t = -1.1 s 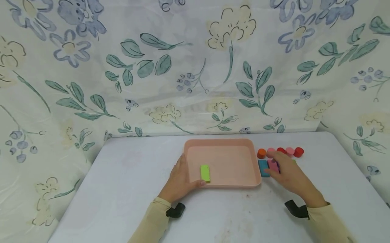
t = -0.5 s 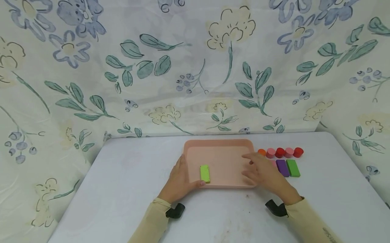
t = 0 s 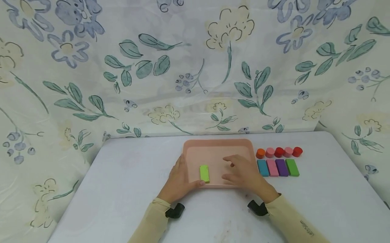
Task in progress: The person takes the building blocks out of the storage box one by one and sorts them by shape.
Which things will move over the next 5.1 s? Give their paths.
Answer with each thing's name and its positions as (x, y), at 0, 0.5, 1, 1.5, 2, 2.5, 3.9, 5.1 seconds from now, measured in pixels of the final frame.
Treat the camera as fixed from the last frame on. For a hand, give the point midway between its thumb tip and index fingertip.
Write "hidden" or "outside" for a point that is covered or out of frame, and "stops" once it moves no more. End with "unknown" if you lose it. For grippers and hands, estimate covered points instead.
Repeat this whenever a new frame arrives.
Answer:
lime green rectangular block: (205, 173) (205, 173) (205, 173) (204, 172) (204, 173) (208, 171) (232, 166) (258, 166)
right hand: (213, 167) (200, 169) (194, 170) (192, 171) (192, 173) (196, 170) (220, 166) (246, 166)

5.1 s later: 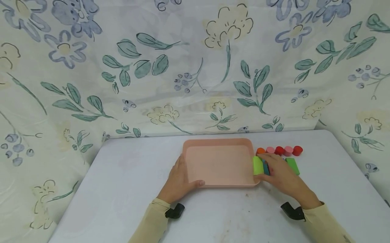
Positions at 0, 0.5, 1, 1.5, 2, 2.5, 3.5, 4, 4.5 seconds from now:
lime green rectangular block: (258, 165) (270, 166) (280, 165) (292, 164) (300, 164) (304, 163) stops
right hand: (246, 166) (257, 165) (267, 165) (279, 165) (288, 165) (292, 164) stops

